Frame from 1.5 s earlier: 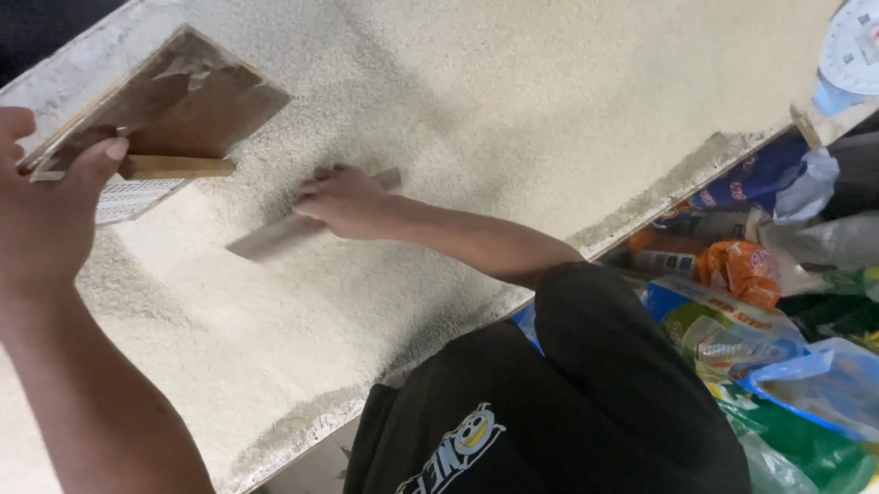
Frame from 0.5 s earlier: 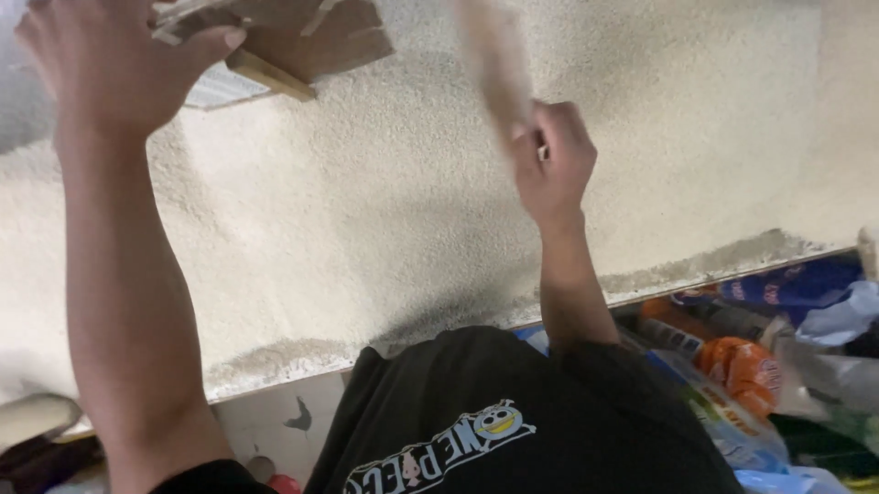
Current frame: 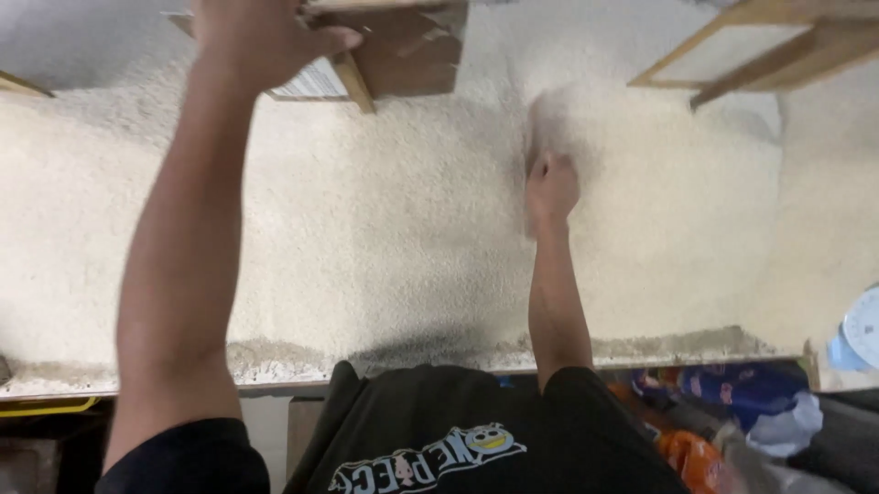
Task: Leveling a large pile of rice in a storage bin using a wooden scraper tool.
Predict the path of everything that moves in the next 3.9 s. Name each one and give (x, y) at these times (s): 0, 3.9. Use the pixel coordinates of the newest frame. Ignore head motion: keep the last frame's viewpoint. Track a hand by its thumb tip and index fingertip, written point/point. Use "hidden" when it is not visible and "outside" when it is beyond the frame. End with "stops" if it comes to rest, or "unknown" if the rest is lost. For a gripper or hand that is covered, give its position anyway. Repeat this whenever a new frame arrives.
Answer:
wooden scraper: (540, 162) (724, 194)
left hand: (358, 37)/(306, 9) (823, 16)/outside
right hand: (544, 159)/(543, 175) (746, 200)/(743, 211)

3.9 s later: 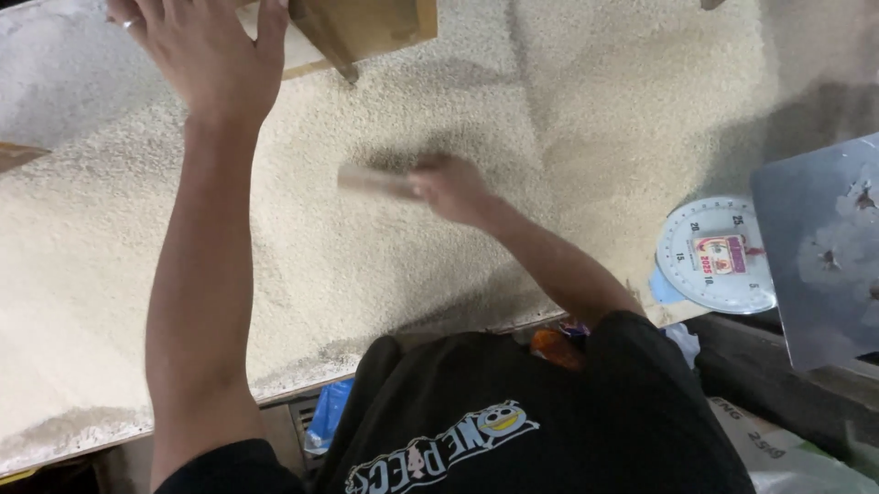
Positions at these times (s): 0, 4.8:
wooden scraper: (391, 184) (398, 238)
left hand: outside (308, 10)/(288, 14)
right hand: (423, 182)/(421, 196) (415, 236)/(420, 243)

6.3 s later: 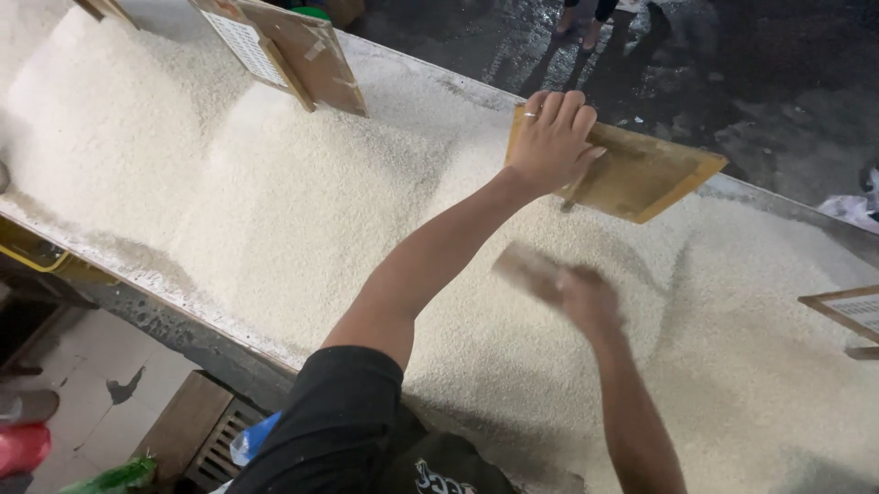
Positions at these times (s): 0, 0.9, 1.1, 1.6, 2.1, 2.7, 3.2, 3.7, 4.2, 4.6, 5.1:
wooden scraper: (543, 280) (668, 347) (639, 363) (649, 369) (671, 348) (640, 329) (623, 345) (447, 360) (475, 326) (469, 395) (548, 327)
right hand: (552, 291)/(561, 288) (674, 360)/(667, 376) (656, 373)/(654, 397) (651, 383)/(641, 392) (663, 365)/(657, 374) (633, 330)/(631, 336) (622, 352)/(621, 366) (453, 366)/(457, 375) (483, 320)/(481, 324) (477, 392)/(480, 409) (563, 329)/(574, 342)

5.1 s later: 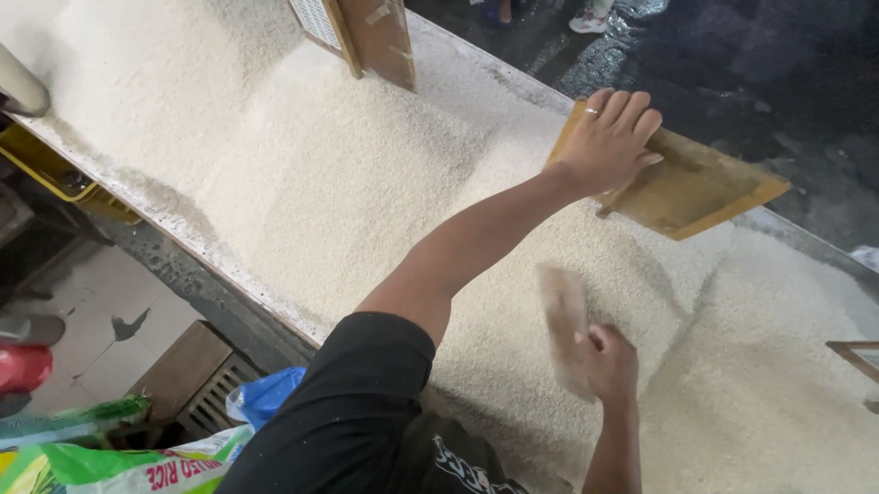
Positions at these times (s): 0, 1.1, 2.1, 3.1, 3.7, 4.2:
wooden scraper: (567, 332) (548, 353) (468, 406) (534, 321) (529, 309) (489, 364)
right hand: (582, 337)/(591, 352) (564, 352)/(574, 366) (479, 408)/(477, 407) (545, 321)/(547, 329) (543, 302)/(547, 312) (493, 361)/(507, 382)

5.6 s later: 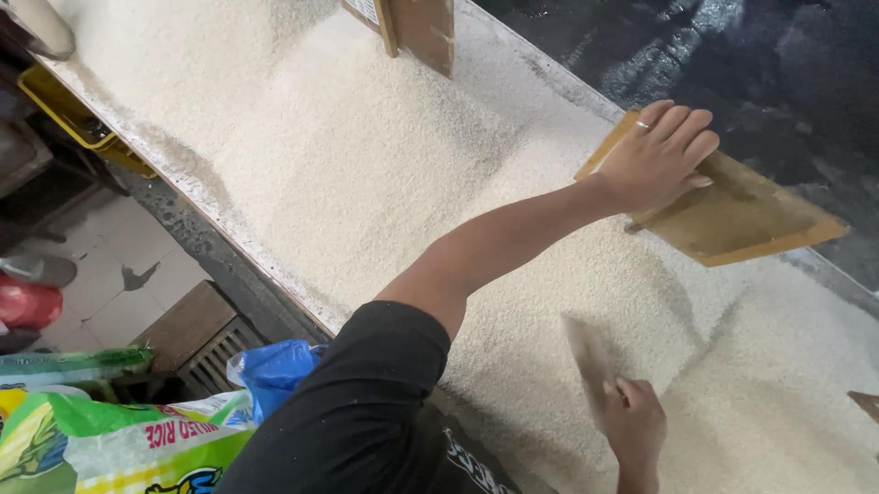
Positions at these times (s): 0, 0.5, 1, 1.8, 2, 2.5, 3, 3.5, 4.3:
wooden scraper: (593, 368) (567, 393) (484, 417) (508, 373) (576, 348) (457, 363) (456, 395) (525, 345) (476, 381)
right hand: (610, 388)/(613, 387) (587, 407)/(584, 400) (495, 448)/(500, 451) (528, 372)/(528, 393) (595, 356)/(593, 355) (464, 360)/(468, 362) (451, 372)/(450, 382) (538, 345)/(540, 338) (475, 370)/(489, 399)

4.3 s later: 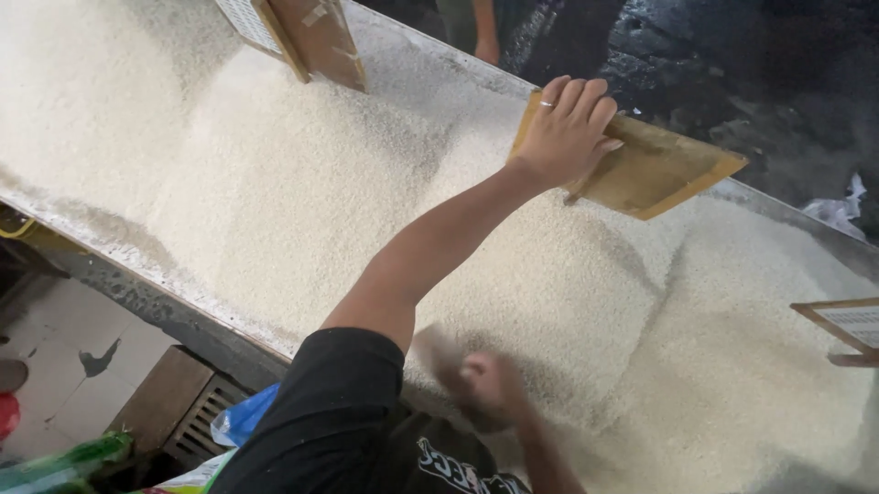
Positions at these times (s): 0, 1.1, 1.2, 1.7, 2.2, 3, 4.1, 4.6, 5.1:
wooden scraper: (456, 377) (547, 301) (530, 332) (572, 305) (529, 357) (606, 322) (421, 366) (433, 349) (486, 307)
right hand: (451, 367)/(474, 391) (566, 321)/(566, 333) (549, 347)/(544, 366) (590, 321)/(587, 325) (545, 361)/(548, 369) (634, 341)/(622, 340) (436, 370)/(442, 377) (403, 324)/(428, 343) (496, 301)/(493, 317)

